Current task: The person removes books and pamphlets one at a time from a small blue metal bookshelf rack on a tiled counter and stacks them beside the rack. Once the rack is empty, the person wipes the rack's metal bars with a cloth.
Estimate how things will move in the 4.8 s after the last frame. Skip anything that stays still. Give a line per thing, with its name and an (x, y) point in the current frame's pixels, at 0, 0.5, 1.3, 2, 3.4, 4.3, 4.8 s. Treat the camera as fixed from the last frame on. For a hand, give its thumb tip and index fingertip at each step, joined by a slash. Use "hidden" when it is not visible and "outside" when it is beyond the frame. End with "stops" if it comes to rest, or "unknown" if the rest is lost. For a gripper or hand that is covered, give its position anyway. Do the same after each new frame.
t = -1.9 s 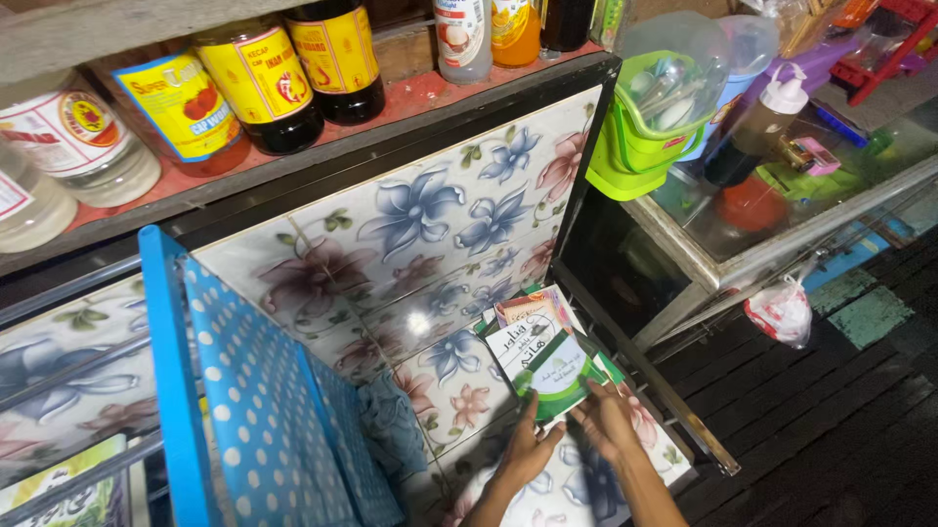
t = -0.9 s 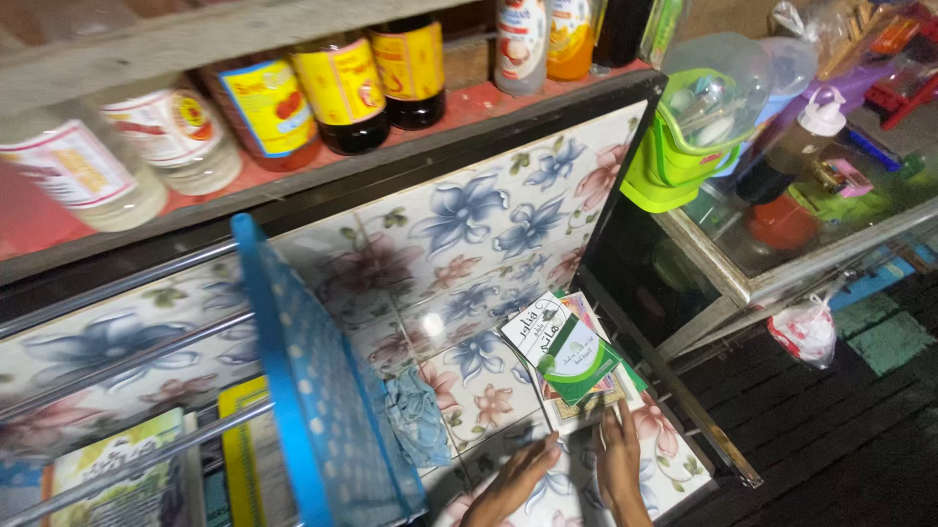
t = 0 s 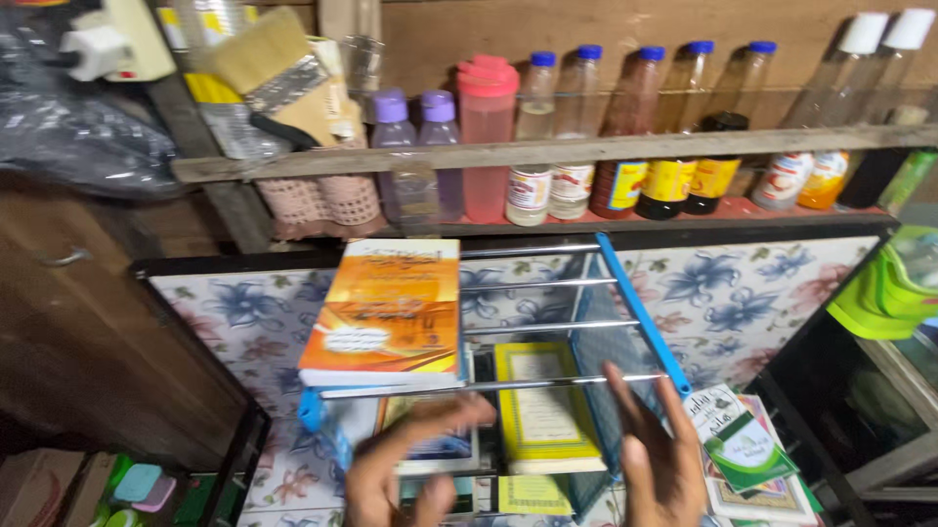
orange and white book: (387, 312) (391, 311) (459, 380) (759, 497) (746, 424) (738, 432) (738, 432)
left hand: (452, 482)/(467, 421) (369, 403)/(341, 348) (450, 502)/(429, 473) outside/(676, 520) (704, 462)/(706, 438) (726, 520)/(730, 491) (476, 430)/(489, 398)
right hand: (631, 439)/(661, 379) (425, 393)/(436, 332) (522, 442)/(527, 379) outside (779, 465)/(782, 451) (773, 475)/(762, 451) (627, 398)/(633, 350)

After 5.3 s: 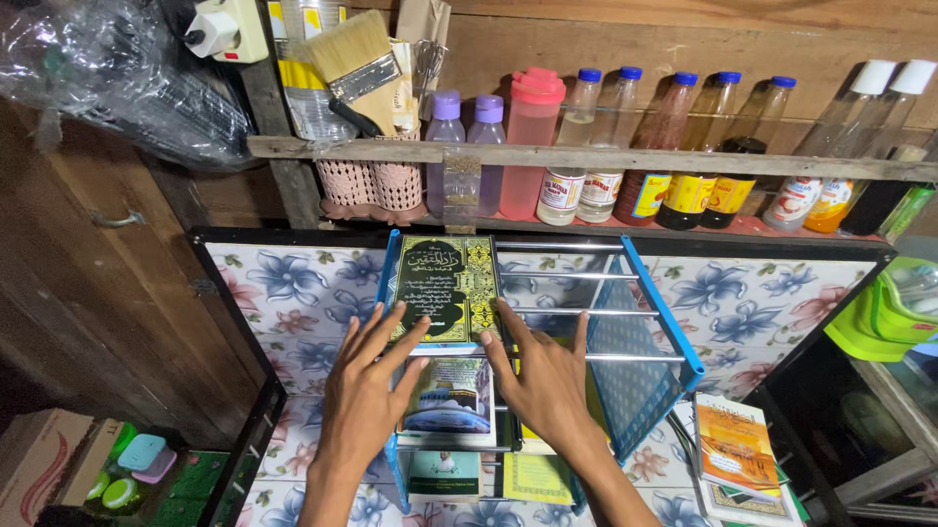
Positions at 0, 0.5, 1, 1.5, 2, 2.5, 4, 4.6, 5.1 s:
dark green book with gold ornament: (444, 291) (499, 304) (783, 444) (762, 521) (731, 447) (728, 435) stops
yellow-bordered booklet: (564, 410) (564, 410) (564, 410) (564, 410) hidden hidden (552, 392) (561, 430) (586, 489)
left hand: (424, 364)/(426, 320) (482, 404)/(469, 361) outside/(687, 443) outside/(707, 514) (726, 472)/(718, 472) (726, 463)/(706, 461) (542, 457)/(520, 423) (519, 481)/(509, 452) outside
right hand: (488, 339)/(499, 297) (574, 351)/(577, 320) outside/(884, 492) outside (768, 482)/(758, 478) (783, 496)/(798, 493) (564, 440)/(575, 414) (601, 475)/(620, 453) outside/(635, 526)

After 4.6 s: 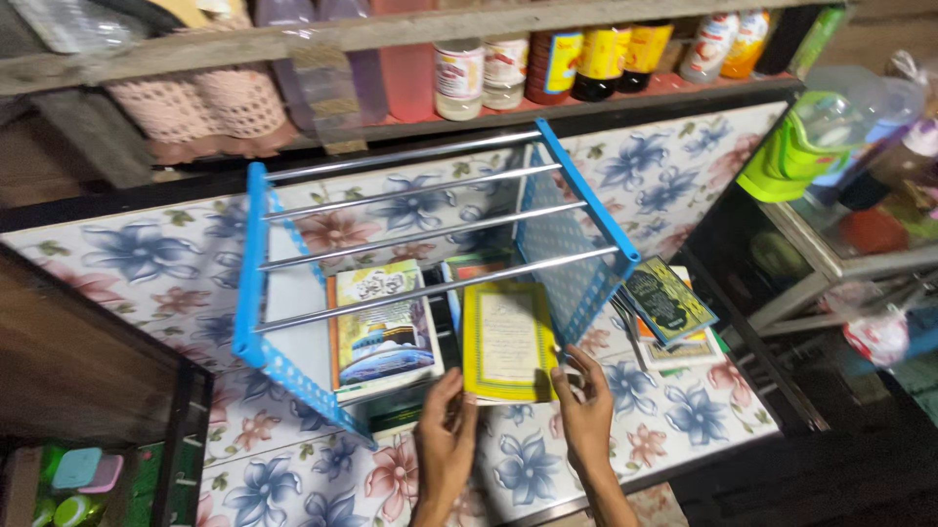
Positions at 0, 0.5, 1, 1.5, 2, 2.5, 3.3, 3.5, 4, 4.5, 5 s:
yellow-bordered booklet: (507, 341) (533, 392) (664, 424) (632, 398) (614, 358) (719, 407) (695, 389) stops
red booklet with blue border: hidden (513, 306) (513, 306) (513, 306) (513, 306) (513, 306) (513, 306) (513, 306) (494, 314) (515, 386) (689, 442)
left hand: (473, 400)/(459, 374) (515, 444)/(515, 430) (642, 459)/(640, 448) (617, 438)/(606, 420) (601, 405)/(587, 375) (693, 440)/(672, 403) (518, 424)/(515, 402) (441, 400)/(452, 393) (475, 387)/(454, 361) (489, 456)/(489, 434) (627, 466)/(627, 444)
right hand: (553, 372)/(569, 346) (598, 435)/(591, 405) (714, 468)/(706, 452) (683, 422)/(679, 411) (660, 388)/(655, 375) (724, 455)/(726, 443) (600, 411)/(586, 398) (534, 387)/(518, 377) (520, 377)/(518, 360) (561, 420)/(555, 401) (704, 488)/(699, 475)

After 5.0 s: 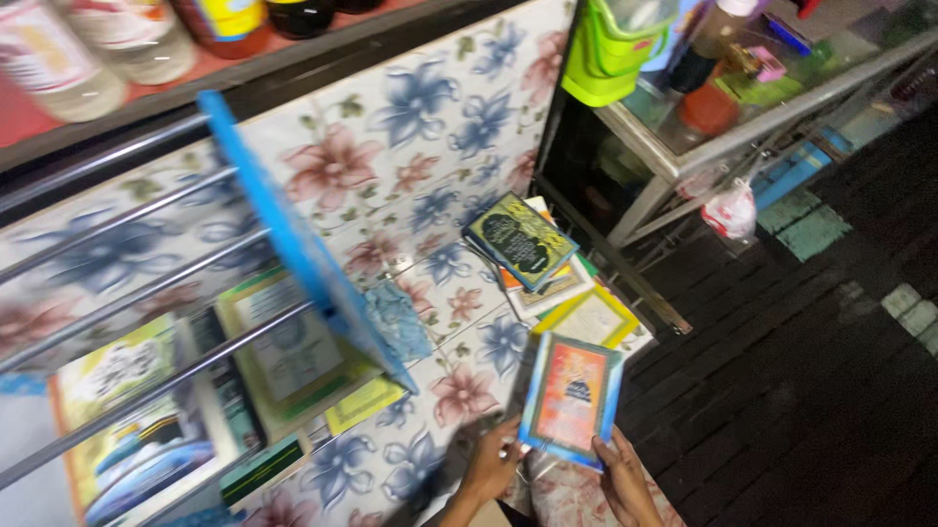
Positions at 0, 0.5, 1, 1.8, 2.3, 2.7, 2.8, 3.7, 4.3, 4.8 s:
red booklet with blue border: (572, 398) (605, 330) (601, 328) (584, 347) (584, 347) (584, 347) (584, 347) (584, 347) (584, 347) hidden
light green booklet: (290, 347) (290, 347) (290, 347) (290, 347) (282, 381) (343, 453) (384, 463) (612, 336) (613, 334) (603, 374)
left hand: (521, 440)/(519, 414) (567, 359)/(540, 326) (564, 373)/(539, 338) (287, 440)/(327, 421) (280, 449)/(311, 439) (338, 475)/(354, 458) (381, 486)/(395, 471) (591, 396)/(577, 361) (588, 395)/(576, 367) (535, 429)/(526, 404)
right hand: (596, 437)/(593, 420) (619, 364)/(613, 356) (615, 366)/(642, 352) (384, 403)/(377, 410) (342, 406)/(350, 433) (412, 478)/(410, 473) (453, 485)/(448, 468) (617, 374)/(608, 368) (607, 383)/(596, 389) (603, 393)/(586, 397)

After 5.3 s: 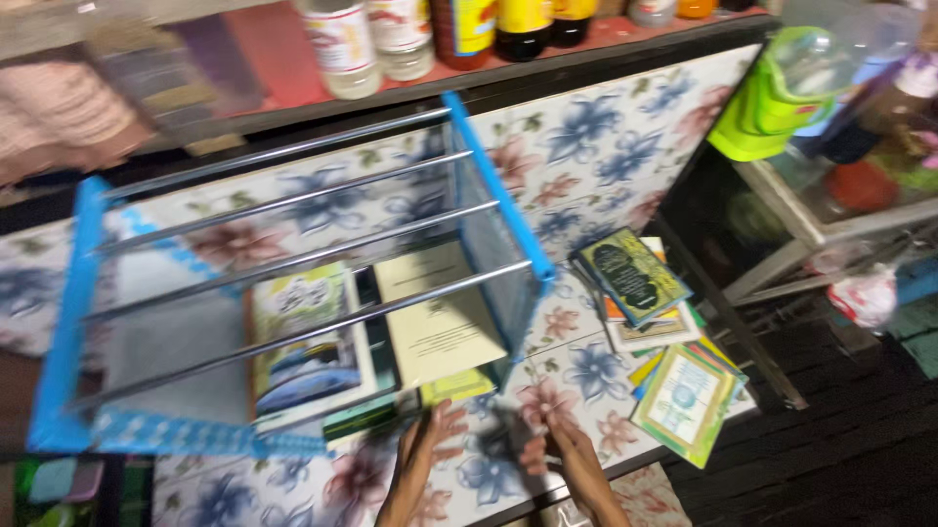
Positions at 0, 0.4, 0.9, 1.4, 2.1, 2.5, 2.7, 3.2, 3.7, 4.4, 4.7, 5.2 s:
cream book with black spine: (437, 313) (424, 313) (471, 382) (599, 435) (690, 388) stops
book with mosque picture cover: (305, 341) (305, 341) (305, 341) (305, 341) (305, 341) (305, 341) (305, 341) (305, 341) (305, 334) (313, 347) (388, 384) (575, 426)
left hand: (434, 412)/(449, 400) (397, 375)/(430, 380) (451, 461)/(457, 445) (563, 477)/(564, 474) (646, 406)/(626, 375) (642, 413)/(626, 394) (605, 414)/(600, 405) (418, 402)/(448, 421) (317, 413)/(299, 385) (339, 445)/(332, 423) (380, 465)/(380, 446) (551, 465)/(548, 453)
right hand: (556, 416)/(537, 422) (453, 352)/(444, 374) (504, 444)/(497, 450) (638, 492)/(635, 475) (686, 422)/(672, 411) (677, 416)/(671, 419) (661, 430)/(671, 432) (485, 405)/(466, 403) (345, 367)/(374, 332) (362, 371)/(369, 367) (456, 434)/(453, 429) (626, 467)/(625, 456)

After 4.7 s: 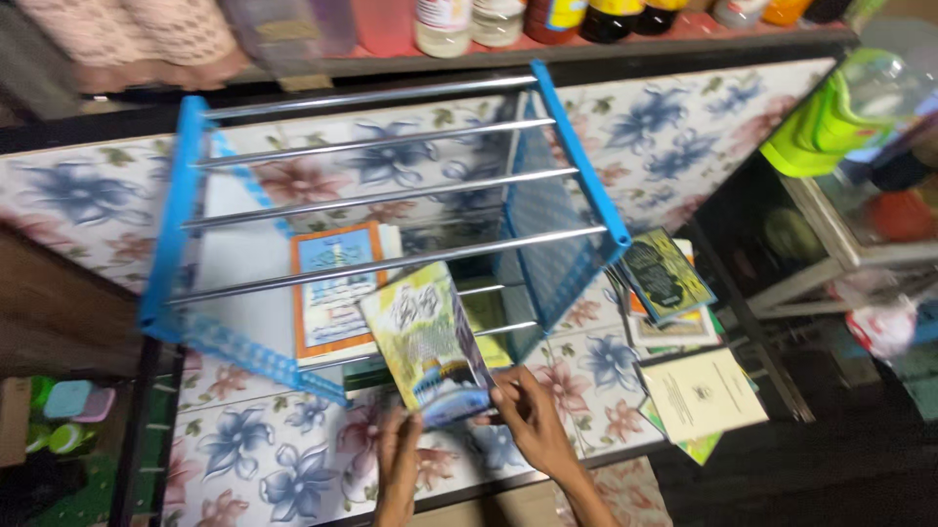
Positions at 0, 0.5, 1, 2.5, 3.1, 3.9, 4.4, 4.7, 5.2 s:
book with mosque picture cover: (428, 346) (592, 414) (583, 321) (588, 310) stops
blue booklet with orange border: (339, 290) (339, 290) (339, 290) (339, 290) (360, 308) (517, 435) (591, 365) (662, 358) (703, 382)
left hand: (415, 419)/(413, 403) (569, 445)/(565, 434) (565, 360)/(554, 349) (344, 366)/(368, 358) (330, 371)/(352, 370) (522, 492)/(530, 479) (593, 407)/(592, 404) (628, 387)/(624, 367) (647, 425)/(644, 402)
right hand: (498, 396)/(494, 392) (641, 456)/(639, 447) (621, 353)/(616, 340) (444, 334)/(433, 319) (387, 376)/(371, 360) (577, 447)/(571, 424) (644, 394)/(638, 381) (688, 405)/(698, 391) (714, 432)/(716, 425)

